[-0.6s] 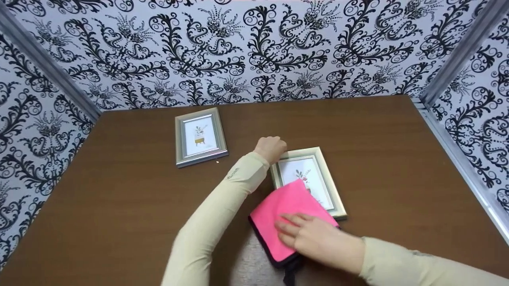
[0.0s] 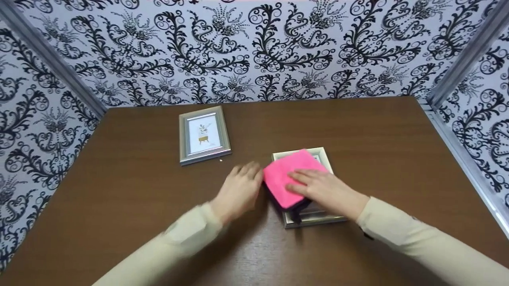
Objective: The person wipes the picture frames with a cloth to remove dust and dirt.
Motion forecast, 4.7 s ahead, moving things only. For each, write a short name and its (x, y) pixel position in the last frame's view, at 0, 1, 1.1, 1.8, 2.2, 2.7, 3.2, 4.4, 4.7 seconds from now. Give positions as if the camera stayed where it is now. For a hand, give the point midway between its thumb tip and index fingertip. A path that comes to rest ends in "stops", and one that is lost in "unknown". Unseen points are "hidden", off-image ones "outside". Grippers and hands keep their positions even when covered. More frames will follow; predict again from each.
pink cloth with black edging: (295, 178) (286, 165) (284, 158) (290, 181) (284, 161) (299, 152) (293, 168) (300, 162) (285, 175)
cream-gold picture frame: (309, 187) (307, 186) (307, 186) (306, 186) (307, 186) (313, 209) stops
left hand: (262, 183) (294, 225) (292, 225) (294, 226) (295, 225) (279, 230) (279, 225) stops
right hand: (297, 191) (283, 179) (281, 171) (286, 195) (283, 175) (294, 163) (289, 185) (296, 178) (284, 194)

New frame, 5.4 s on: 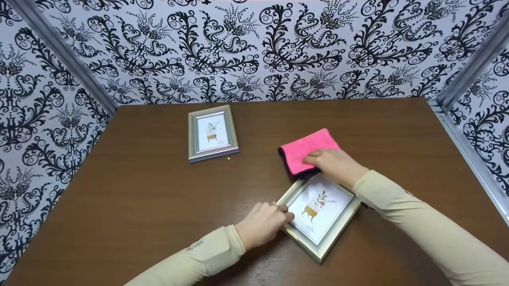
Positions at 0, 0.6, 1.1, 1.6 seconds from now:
pink cloth with black edging: (311, 153) (335, 146) (347, 141) (353, 136)
cream-gold picture frame: (318, 209) (316, 203) (299, 173) (285, 144)
left hand: (285, 224) (284, 220) (278, 198) (274, 168)
right hand: (312, 168) (335, 155) (356, 145) (360, 142)

